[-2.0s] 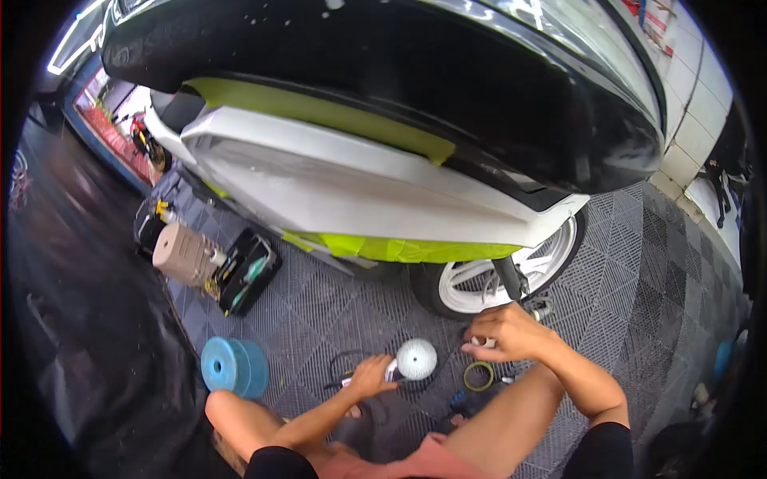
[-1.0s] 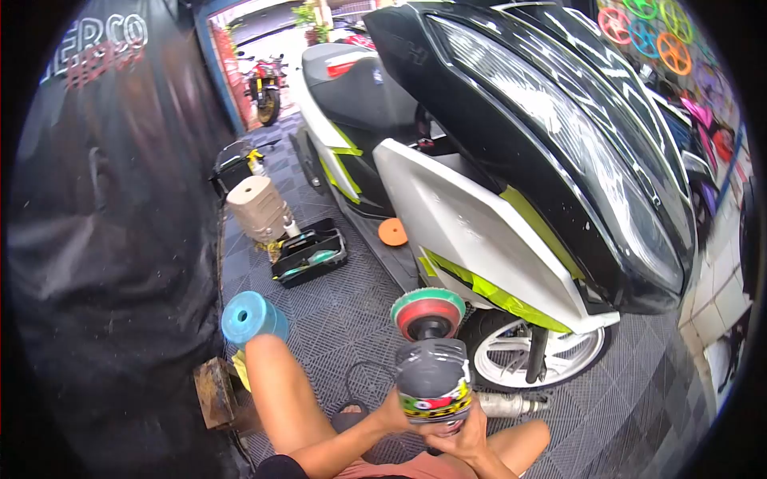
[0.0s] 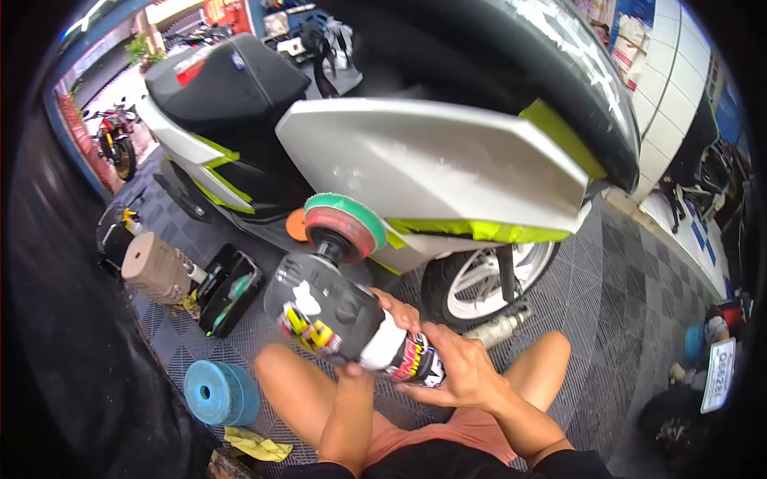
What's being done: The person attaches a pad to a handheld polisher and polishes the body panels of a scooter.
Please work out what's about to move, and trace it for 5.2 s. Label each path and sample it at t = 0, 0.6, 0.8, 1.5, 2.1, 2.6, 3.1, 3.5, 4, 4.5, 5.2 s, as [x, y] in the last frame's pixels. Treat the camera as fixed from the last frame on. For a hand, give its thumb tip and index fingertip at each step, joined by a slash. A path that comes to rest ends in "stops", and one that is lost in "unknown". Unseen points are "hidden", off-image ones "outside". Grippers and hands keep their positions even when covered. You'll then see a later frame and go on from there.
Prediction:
black handheld polisher with stickers and green pad: [336, 314] [405, 329] [415, 369] [455, 315] [325, 275] [376, 354] [475, 324] [452, 322] [465, 320] [472, 317] [489, 317]
left hand: [353, 379]/[384, 303] [407, 389]/[415, 332] [436, 408]/[438, 366] [475, 375]/[474, 329] [332, 354]/[371, 268] [374, 402]/[415, 335] [453, 342]/[474, 325] [469, 390]/[500, 318] [484, 386]/[502, 315] [494, 386]/[502, 320] [515, 388]/[530, 315]
right hand: [405, 383]/[423, 326] [414, 398]/[434, 327] [439, 416]/[457, 365] [447, 402]/[477, 346] [382, 361]/[406, 298] [413, 414]/[421, 354] [461, 397]/[490, 342] [462, 396]/[494, 345] [466, 398]/[499, 342] [478, 395]/[507, 348] [491, 393]/[518, 345]

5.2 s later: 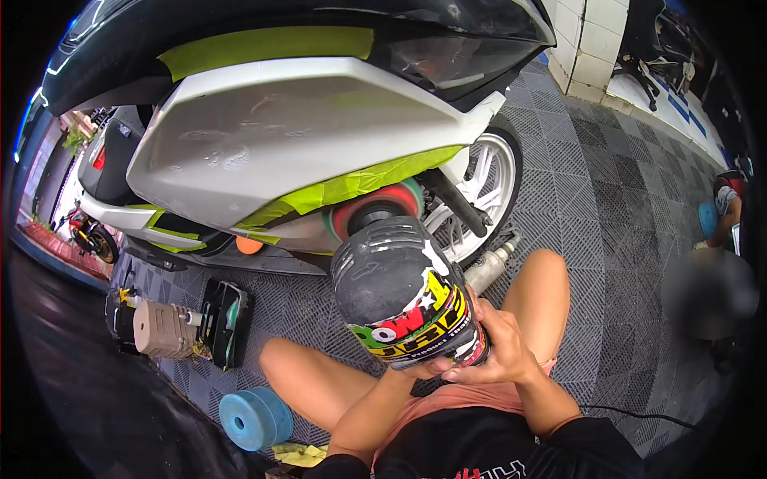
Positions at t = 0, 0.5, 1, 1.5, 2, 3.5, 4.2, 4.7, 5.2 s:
black handheld polisher with stickers and green pad: [400, 290] [418, 284] [371, 297] [387, 294] [389, 300] [356, 294] [362, 295] [368, 307] [355, 295]
left hand: [442, 381]/[457, 272] [446, 379]/[475, 267] [409, 380]/[429, 276] [419, 374]/[432, 281] [431, 378]/[440, 285] [381, 368]/[385, 311] [394, 367]/[381, 318] [390, 372]/[382, 329] [376, 371]/[377, 318]
right hand: [443, 375]/[462, 309] [450, 373]/[478, 312] [428, 380]/[444, 314] [426, 372]/[446, 306] [434, 374]/[445, 303] [394, 394]/[402, 329] [409, 394]/[401, 333] [417, 401]/[412, 339] [397, 397]/[403, 333]

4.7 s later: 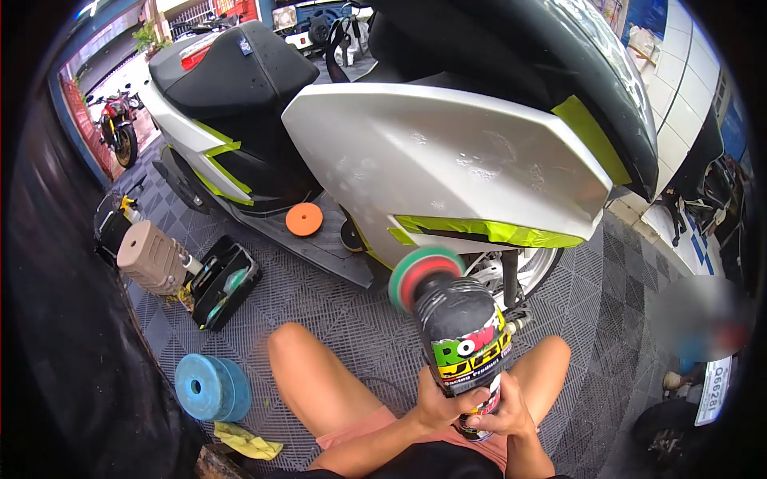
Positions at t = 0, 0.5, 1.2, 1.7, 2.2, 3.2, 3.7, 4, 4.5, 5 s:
black handheld polisher with stickers and green pad: [460, 332] [453, 318] [466, 339] [450, 331] [501, 329] [472, 325] [465, 327] [468, 327] [494, 331] [502, 330]
left hand: [487, 387]/[480, 352] [469, 385]/[473, 342] [480, 400]/[485, 362] [462, 388]/[476, 355] [506, 397]/[513, 348] [481, 391]/[489, 345] [479, 393]/[500, 341] [483, 397]/[504, 341] [498, 401]/[513, 354] [503, 389]/[521, 347]
right hand: [464, 423]/[471, 370] [453, 415]/[474, 361] [461, 428]/[479, 378] [453, 415]/[477, 367] [482, 411]/[512, 353] [470, 405]/[493, 346] [467, 407]/[496, 352] [474, 407]/[502, 350] [490, 405]/[518, 352] [507, 405]/[534, 346]

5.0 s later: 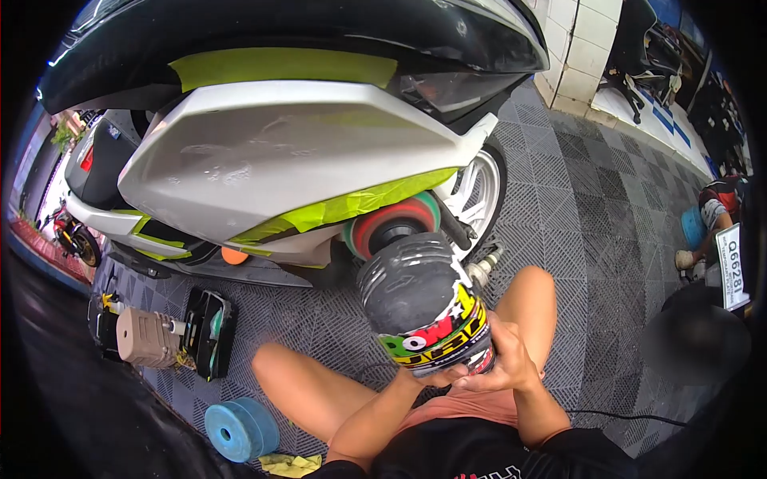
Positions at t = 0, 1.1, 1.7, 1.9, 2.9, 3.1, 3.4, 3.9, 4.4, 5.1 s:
black handheld polisher with stickers and green pad: [422, 299] [349, 320] [445, 291] [470, 281] [355, 317] [368, 330] [366, 312] [355, 310] [347, 312] [339, 314]
left hand: [447, 364]/[459, 308] [384, 389]/[396, 301] [482, 365]/[477, 313] [489, 363]/[472, 302] [385, 374]/[376, 337] [396, 379]/[377, 342] [393, 369]/[362, 328] [390, 366]/[370, 331] [379, 378]/[369, 335] [360, 381]/[353, 341]
right hand: [454, 383]/[467, 307] [404, 389]/[410, 322] [452, 379]/[466, 309] [457, 377]/[473, 318] [395, 399]/[384, 348] [401, 409]/[384, 363] [394, 397]/[373, 354] [400, 401]/[380, 351] [392, 406]/[381, 344] [390, 413]/[387, 343]

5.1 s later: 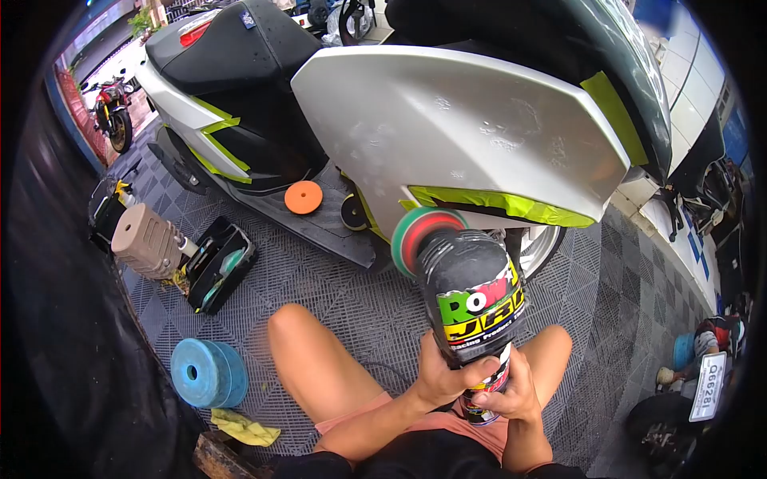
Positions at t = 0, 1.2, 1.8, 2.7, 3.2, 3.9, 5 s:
black handheld polisher with stickers and green pad: [469, 297] [500, 293] [508, 365] [508, 309] [512, 301] [532, 331] [523, 306]
left hand: [494, 357]/[490, 323] [511, 362]/[495, 304] [477, 426]/[492, 353] [484, 381]/[481, 317] [486, 371]/[475, 310] [488, 396]/[503, 323] [484, 384]/[493, 326]
right hand: [467, 402]/[481, 338] [494, 396]/[482, 336] [471, 421]/[490, 367] [469, 404]/[491, 345] [477, 391]/[501, 329] [478, 427]/[520, 366] [475, 425]/[509, 363]

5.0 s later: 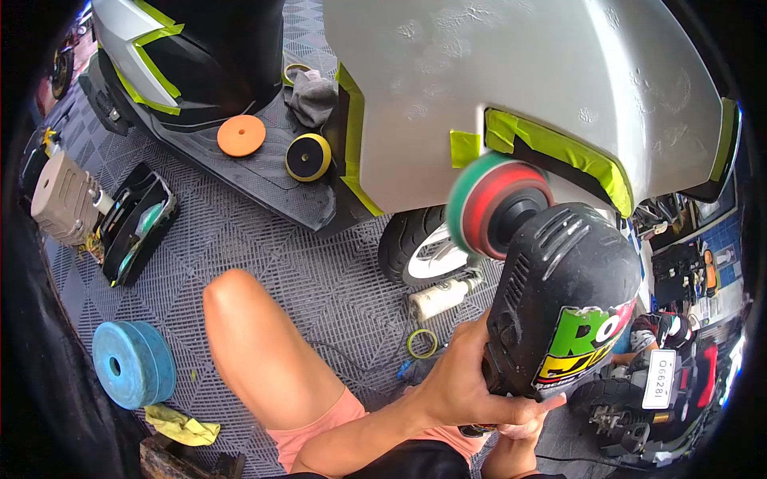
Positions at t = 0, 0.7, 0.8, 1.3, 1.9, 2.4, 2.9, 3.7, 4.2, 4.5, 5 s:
black handheld polisher with stickers and green pad: [557, 299] [549, 295] [549, 294] [558, 297] [537, 299] [537, 302] [522, 296] [490, 294] [475, 300] [526, 304] [479, 300]
left hand: [539, 403]/[542, 329] [543, 404]/[539, 317] [547, 403]/[541, 319] [550, 397]/[553, 329] [542, 403]/[544, 329] [535, 399]/[533, 317] [523, 391]/[520, 316] [494, 384]/[502, 321] [510, 385]/[524, 304] [528, 392]/[540, 328] [502, 390]/[524, 299]
right hand: [489, 436]/[518, 361] [490, 423]/[509, 351] [490, 423]/[510, 350] [491, 420]/[517, 351] [481, 419]/[505, 355] [501, 411]/[514, 354] [489, 408]/[530, 335] [474, 403]/[530, 330] [480, 398]/[519, 327] [509, 391]/[540, 327] [484, 387]/[518, 320]

